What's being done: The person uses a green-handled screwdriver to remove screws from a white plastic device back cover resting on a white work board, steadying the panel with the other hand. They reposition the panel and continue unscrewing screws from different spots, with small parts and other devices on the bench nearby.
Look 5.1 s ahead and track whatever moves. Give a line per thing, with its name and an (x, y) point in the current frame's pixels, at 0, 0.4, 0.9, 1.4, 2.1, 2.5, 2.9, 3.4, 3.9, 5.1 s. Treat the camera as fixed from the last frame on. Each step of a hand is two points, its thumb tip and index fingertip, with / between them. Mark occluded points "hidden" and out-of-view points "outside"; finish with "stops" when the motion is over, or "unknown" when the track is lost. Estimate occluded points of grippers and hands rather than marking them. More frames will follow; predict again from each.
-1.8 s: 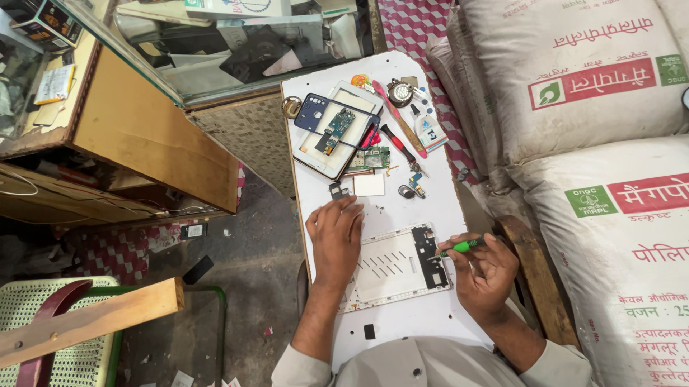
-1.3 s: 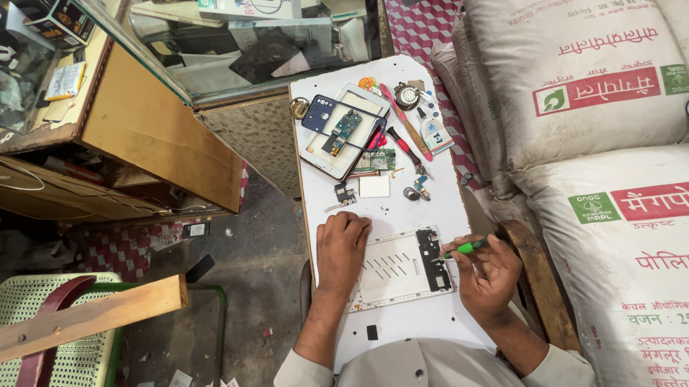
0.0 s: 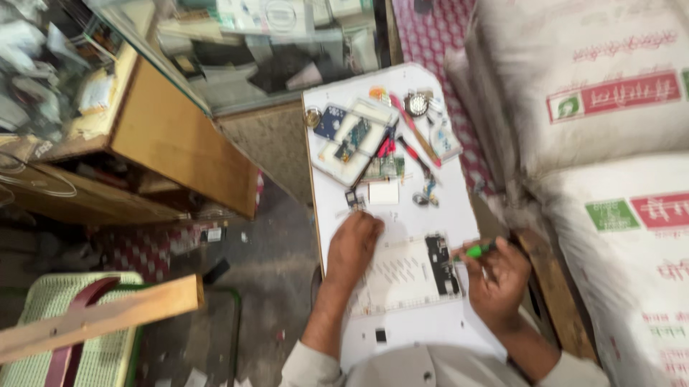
green-handled screwdriver: (473, 252) (474, 254) (470, 254) (469, 254) (468, 253) (467, 253) (469, 251) (470, 244) (471, 244) (501, 243)
left hand: (380, 228)/(377, 225) (368, 237)/(365, 229) (390, 226)/(386, 225) (381, 220)/(377, 213) (384, 221)/(385, 214) (384, 223)/(386, 215) (387, 225)/(386, 213) (396, 216)/(393, 210) (396, 214)/(394, 211) (423, 303)/(409, 261)
right hand: (464, 256)/(497, 234) (466, 262)/(497, 243) (463, 260)/(495, 240) (461, 260)/(490, 239) (459, 257)/(488, 236) (461, 258)/(489, 237) (462, 258)/(491, 237) (463, 247)/(493, 223) (463, 244)/(493, 220) (492, 244)/(539, 228)

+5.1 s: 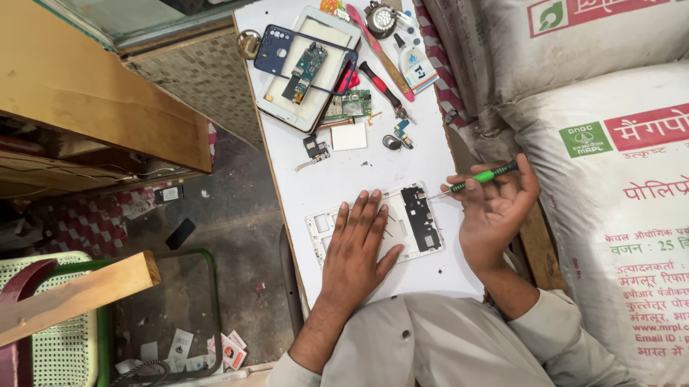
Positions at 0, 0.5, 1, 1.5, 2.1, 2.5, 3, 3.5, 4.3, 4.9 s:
green-handled screwdriver: (479, 180) (476, 176) (480, 176) (480, 175) (474, 241) (470, 249) (467, 257) (465, 257) (460, 272) (470, 262)
left hand: (400, 248)/(384, 206) (401, 244)/(385, 202) (401, 241)/(385, 200) (401, 240)/(386, 200) (403, 241)/(387, 199) (404, 240)/(387, 199) (406, 239)/(389, 200) (407, 238)/(390, 199) (412, 238)/(394, 197) unknown
right hand: (470, 181)/(518, 160) (470, 179)/(513, 154) (470, 179)/(517, 152) (472, 176)/(516, 154) (479, 242)/(503, 236) (475, 249)/(495, 249) (468, 252)/(482, 260) (456, 254)/(477, 265) (453, 276)/(460, 283) (456, 271)/(478, 275)

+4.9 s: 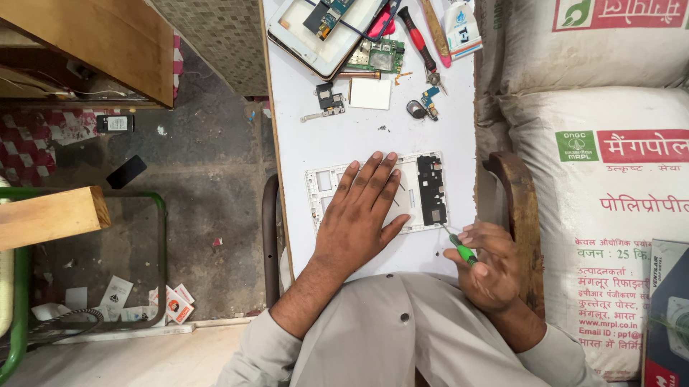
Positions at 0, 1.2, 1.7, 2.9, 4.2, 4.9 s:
green-handled screwdriver: (463, 249) (492, 218) (482, 213) (453, 235) (448, 242) (447, 242)
right hand: (444, 255)/(474, 263) (490, 223)/(539, 201) (476, 218)/(522, 193) (451, 244)/(453, 227) (439, 239)/(446, 236) (437, 238)/(443, 235)

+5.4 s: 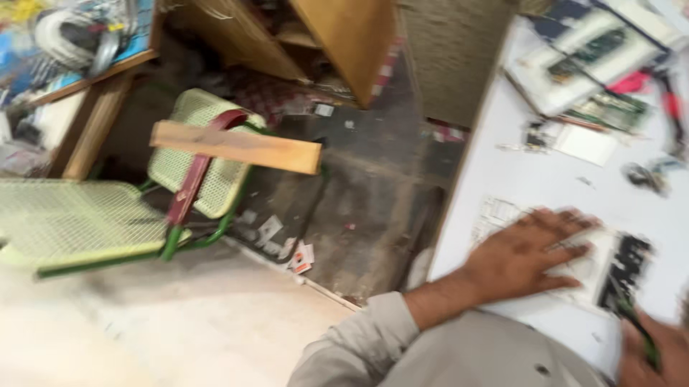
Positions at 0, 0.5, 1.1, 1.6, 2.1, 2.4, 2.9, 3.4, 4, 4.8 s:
green-handled screwdriver: (639, 328) (624, 301) (604, 360) (605, 357) (611, 348) (617, 347) (621, 327) (672, 369) (654, 364) outside
white plastic device back panel: (560, 258) (566, 249) (529, 254) (527, 253) (530, 250) (533, 251) (537, 262) (533, 263) (531, 262) (531, 256)
left hand: (583, 285)/(594, 246) (578, 277)/(586, 237) (553, 294)/(566, 247) (552, 293)/(564, 248) (554, 290)/(571, 248) (560, 288)/(574, 245) (565, 298)/(582, 257) (557, 297)/(576, 255) (550, 298)/(570, 255) (548, 291)/(559, 246)
right hand: (612, 304)/(623, 293) (608, 300)/(615, 284) (584, 349)/(599, 344) (586, 341)/(595, 341) (593, 335)/(603, 335) (599, 331)/(609, 328) (602, 319)/(613, 314) outside outside/(668, 350) (659, 383)/(647, 361)

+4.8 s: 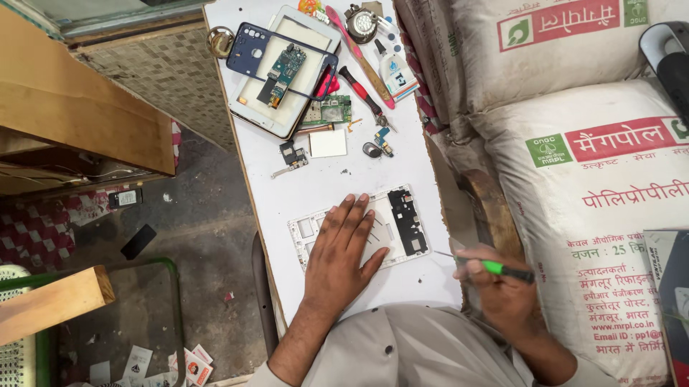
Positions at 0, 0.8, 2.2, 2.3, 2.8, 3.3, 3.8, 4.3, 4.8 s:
green-handled screwdriver: (488, 266) (462, 293) (453, 297) (453, 295) (450, 289) (450, 288) (450, 270) (457, 296) (453, 286)
right hand: (473, 264)/(462, 253) (446, 279)/(444, 270) (437, 295)/(429, 276) (438, 296)/(429, 276) (437, 298)/(428, 280) (442, 296)/(428, 280) (444, 275)/(433, 263) (442, 283)/(437, 270) (444, 282)/(434, 275)

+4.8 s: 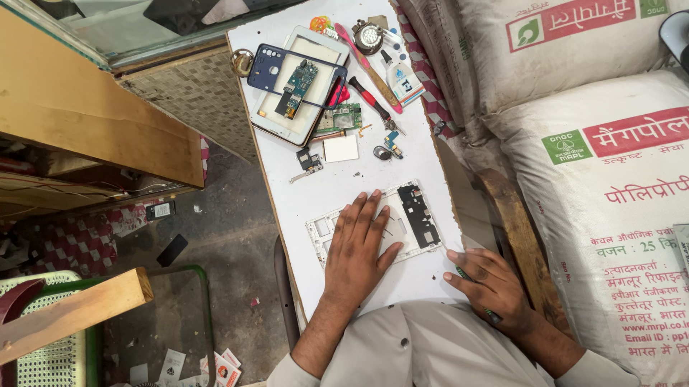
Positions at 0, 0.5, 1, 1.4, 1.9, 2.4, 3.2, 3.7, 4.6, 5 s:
green-handled screwdriver: (470, 285) (482, 272) (474, 225) (461, 218) (454, 220) (451, 260) (425, 243) (426, 242) (424, 236) (421, 241)
white plastic device back panel: (375, 228) (377, 234) (342, 244) (330, 247) (342, 244) (359, 214) (376, 208) stops
left hand: (401, 245)/(386, 208) (415, 268)/(383, 204) (313, 266)/(344, 198) (265, 240)/(335, 193) (279, 234)/(350, 192) (315, 220)/(365, 194) (358, 209)/(371, 195) stops
right hand: (462, 282)/(450, 274) (473, 274)/(462, 265) (461, 227)/(452, 211) (444, 216)/(437, 207) (436, 216)/(431, 208) (435, 259)/(417, 240) (412, 241)/(409, 225) (414, 236)/(409, 222) (414, 234)/(408, 219) (410, 237)/(405, 224)

